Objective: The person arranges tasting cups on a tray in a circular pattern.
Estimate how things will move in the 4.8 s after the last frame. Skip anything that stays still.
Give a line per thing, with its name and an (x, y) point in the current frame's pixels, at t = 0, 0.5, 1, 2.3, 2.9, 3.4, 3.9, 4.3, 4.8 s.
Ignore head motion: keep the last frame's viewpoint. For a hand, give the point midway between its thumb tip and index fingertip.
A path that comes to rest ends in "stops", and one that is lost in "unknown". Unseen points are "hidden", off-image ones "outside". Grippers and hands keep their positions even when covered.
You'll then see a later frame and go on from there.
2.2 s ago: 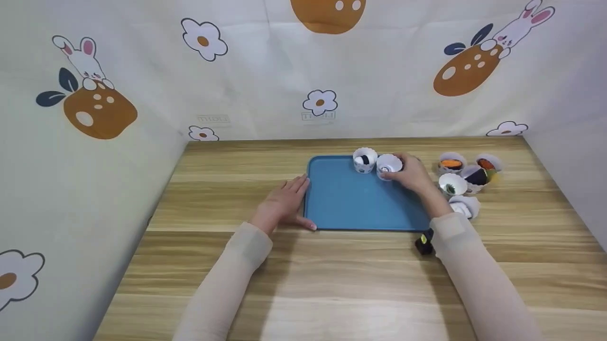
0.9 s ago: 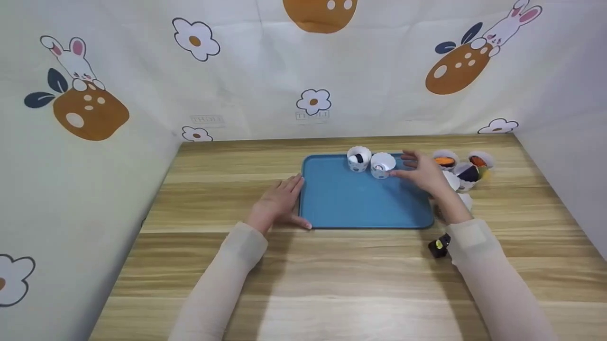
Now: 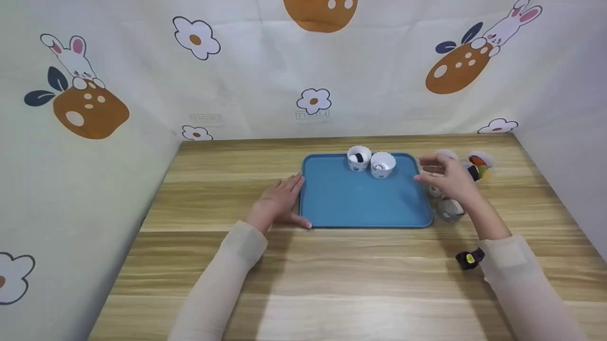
right hand: (413, 170) (429, 174) (445, 180) (462, 199) (459, 203) (455, 205) (452, 207) stops

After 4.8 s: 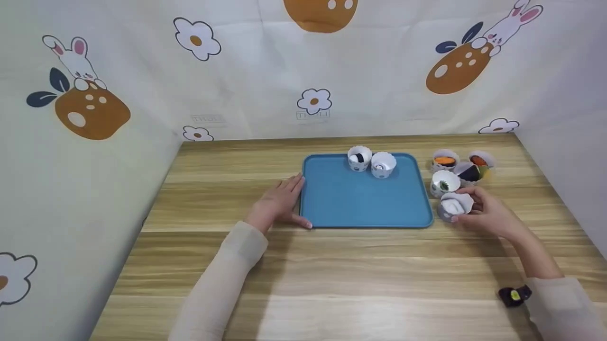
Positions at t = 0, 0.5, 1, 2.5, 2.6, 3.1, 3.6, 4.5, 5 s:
paper cup with large white sushi piece: (455, 207) (455, 207) (457, 207) (439, 197) (437, 195) (424, 193) (411, 188) (400, 184) (398, 183)
right hand: (452, 209) (451, 209) (453, 208) (436, 198) (433, 197) (420, 194) (408, 191) (397, 185) (395, 184)

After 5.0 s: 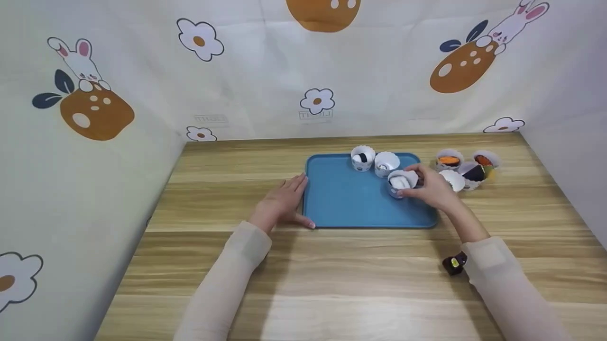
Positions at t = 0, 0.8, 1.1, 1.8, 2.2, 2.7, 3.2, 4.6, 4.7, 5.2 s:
right hand: (398, 184) (397, 183) (396, 183) (400, 182) (405, 182) (412, 183) (420, 183) (458, 179) (459, 181) (461, 189)

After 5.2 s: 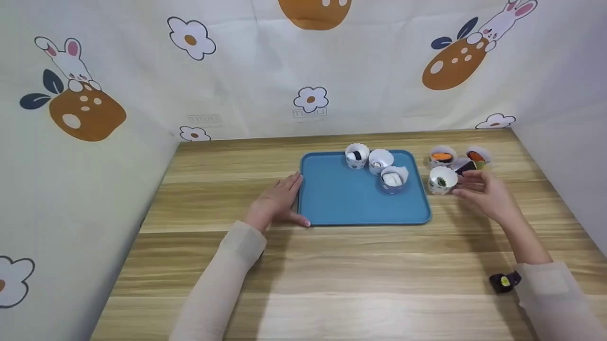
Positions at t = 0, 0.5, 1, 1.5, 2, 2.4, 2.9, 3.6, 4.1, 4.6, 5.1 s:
white paper cup with green sushi piece: (442, 180) (440, 180) (438, 179) (437, 177) (437, 177) (438, 177) (440, 180) (431, 185) (423, 189) (412, 195) (401, 198)
right hand: (454, 184) (446, 185) (439, 182) (435, 180) (436, 179) (438, 179) (441, 181) (430, 186) (421, 190) (410, 196) (399, 199)

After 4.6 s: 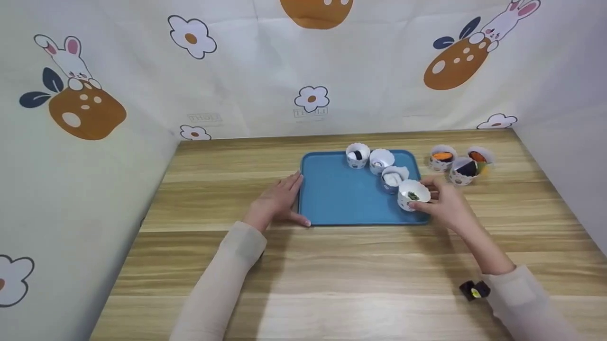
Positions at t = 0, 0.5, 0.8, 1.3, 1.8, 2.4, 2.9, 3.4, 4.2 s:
white paper cup with green sushi piece: (413, 195) (402, 199) (398, 200) stops
right hand: (411, 196) (400, 200) (397, 201) (394, 203) (393, 202) (394, 202) (400, 201) (412, 197) (438, 183)

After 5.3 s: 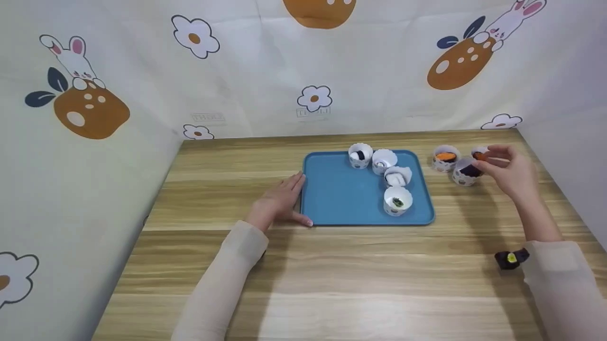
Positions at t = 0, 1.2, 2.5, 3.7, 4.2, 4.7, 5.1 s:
paper cup with dark seaweed hand roll: (467, 172) (467, 172) (468, 173) (470, 174) (452, 173) (432, 173) (415, 174)
right hand: (476, 156) (479, 170) (472, 175) (475, 176) (456, 174) (437, 175) (418, 176)

